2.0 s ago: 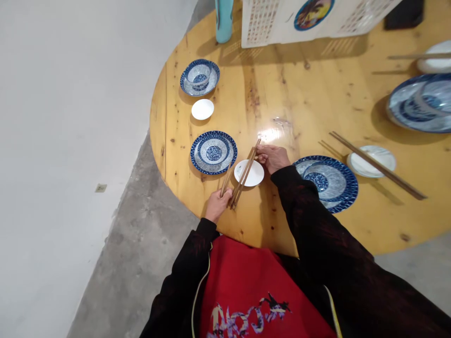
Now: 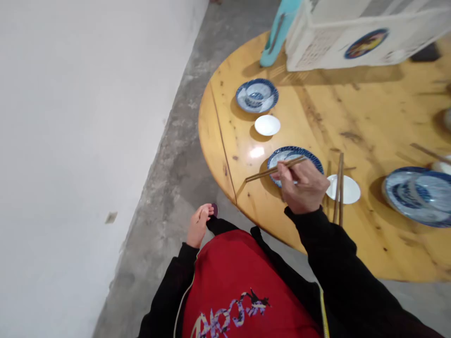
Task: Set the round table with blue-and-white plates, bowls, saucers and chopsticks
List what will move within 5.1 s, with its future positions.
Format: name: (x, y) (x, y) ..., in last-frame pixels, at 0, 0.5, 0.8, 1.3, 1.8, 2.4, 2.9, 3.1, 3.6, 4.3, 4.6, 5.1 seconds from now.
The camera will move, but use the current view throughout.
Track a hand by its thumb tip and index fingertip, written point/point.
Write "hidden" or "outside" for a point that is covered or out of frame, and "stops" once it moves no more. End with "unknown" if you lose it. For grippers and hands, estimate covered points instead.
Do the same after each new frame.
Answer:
pair of wooden chopsticks: (275, 170) (261, 143) (261, 120) (263, 113) (263, 113) (264, 114) (265, 113) (264, 114) (264, 114) (264, 114) (263, 114) (261, 108)
left hand: (207, 206)/(212, 206) (229, 165)/(234, 165) (231, 138)/(229, 153) (240, 129)/(238, 134) (240, 130)/(239, 134) (242, 131)/(240, 136) (244, 129)/(237, 134) (242, 129)/(237, 132) (242, 130)/(236, 133) (241, 130)/(236, 133) (242, 129)/(236, 133) (219, 121)/(216, 128)
right hand: (279, 167)/(274, 175) (272, 132)/(268, 145) (276, 111)/(275, 121) (281, 109)/(280, 115) (279, 108)/(279, 116) (279, 110)/(278, 116) (280, 112)/(277, 121) (281, 112)/(277, 120) (279, 111)/(277, 117) (279, 113)/(278, 119) (281, 114)/(278, 120) (259, 126)/(253, 134)

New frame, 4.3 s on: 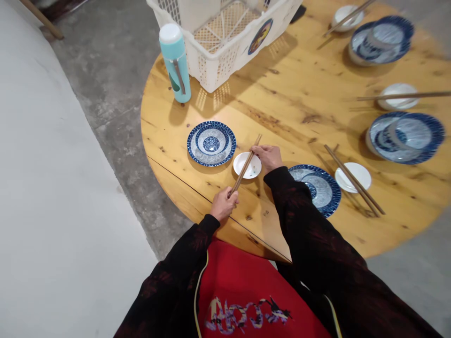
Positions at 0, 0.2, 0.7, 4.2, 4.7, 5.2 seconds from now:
pair of wooden chopsticks: (245, 165) (245, 166) (245, 169) (253, 156) (367, 170) (376, 175)
left hand: (237, 192)/(235, 199) (238, 192)/(235, 198) (210, 203)/(210, 208) (236, 171)/(237, 174) (338, 192)/(334, 201) (365, 183)/(365, 193)
right hand: (251, 148)/(253, 153) (253, 148)/(255, 154) (266, 193)/(261, 199) unknown

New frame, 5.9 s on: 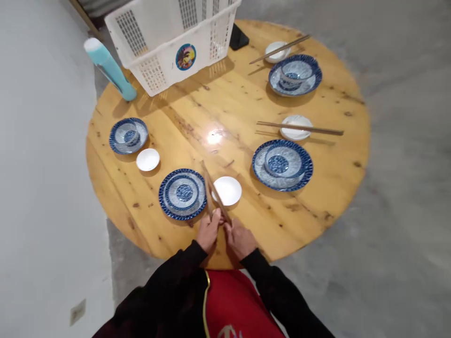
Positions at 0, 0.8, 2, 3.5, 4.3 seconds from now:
pair of wooden chopsticks: (217, 195) (255, 161) hidden hidden hidden
pair of wooden chopsticks: (224, 179) (245, 168) (365, 119) outside (328, 18)
pair of wooden chopsticks: (300, 128) (300, 128) (364, 117) hidden hidden
right hand: (225, 225)/(228, 225) (332, 152)/(332, 142) (381, 167)/(354, 170) unknown

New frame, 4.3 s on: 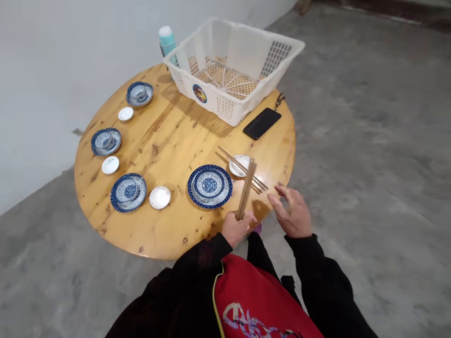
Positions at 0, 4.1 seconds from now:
pair of wooden chopsticks: (246, 191) (270, 127)
left hand: (255, 213)/(254, 225) (274, 140)/(275, 146)
right hand: (269, 197)/(271, 191) (268, 131)/(279, 133)

